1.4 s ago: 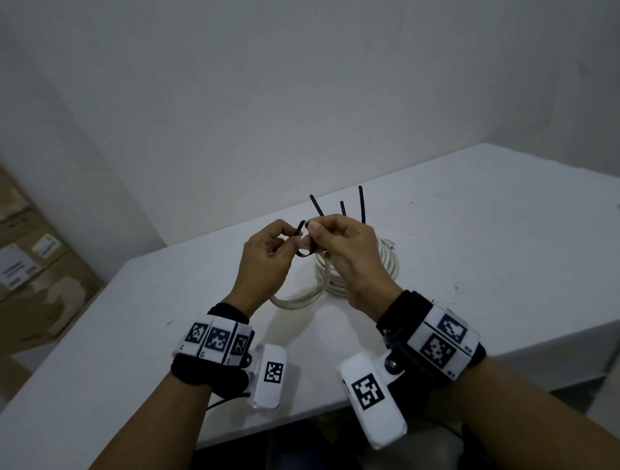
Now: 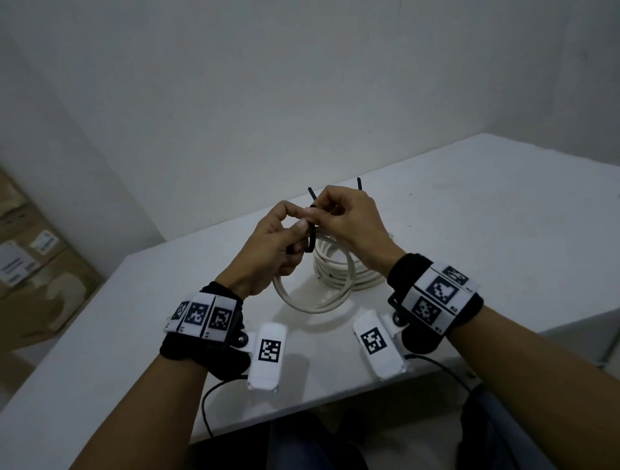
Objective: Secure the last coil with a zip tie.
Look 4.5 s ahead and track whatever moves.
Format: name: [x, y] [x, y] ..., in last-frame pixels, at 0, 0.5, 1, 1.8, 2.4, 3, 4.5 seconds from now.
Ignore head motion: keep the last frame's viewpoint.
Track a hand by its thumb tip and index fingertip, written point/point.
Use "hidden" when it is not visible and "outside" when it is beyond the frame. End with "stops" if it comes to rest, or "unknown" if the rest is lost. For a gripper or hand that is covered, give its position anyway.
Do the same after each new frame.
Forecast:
white cable coil: [314, 272] [318, 272] [321, 283] [324, 287] [329, 247] [344, 230] [282, 229]
black zip tie: [311, 235] [311, 220] [317, 210] [302, 210] [277, 198] [302, 190] [213, 205]
left hand: [305, 219]/[306, 222] [303, 203]/[306, 223] [319, 234]/[313, 241] [308, 234]/[297, 238] [298, 216]/[295, 220] [321, 214]/[323, 220] [247, 221]/[248, 220]
right hand: [301, 208]/[316, 215] [303, 191]/[312, 199] [310, 169]/[322, 179] [288, 162]/[292, 169] [345, 225]/[339, 219] [361, 211]/[356, 210] [314, 251]/[305, 240]

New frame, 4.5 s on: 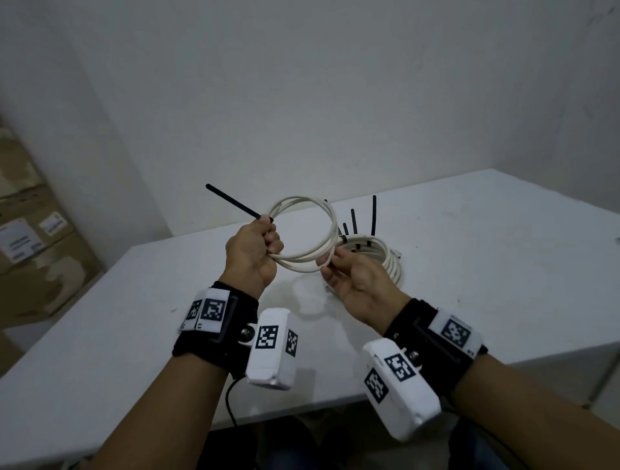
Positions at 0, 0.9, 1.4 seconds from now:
white cable coil: [301, 235] [315, 250] [342, 248]
black zip tie: [238, 204] [264, 207] [287, 224]
left hand: [268, 224]/[270, 222] [285, 232]/[284, 229] [310, 243]/[313, 246]
right hand: [329, 259]/[322, 248] [343, 254]/[353, 241] [370, 242]/[371, 236]

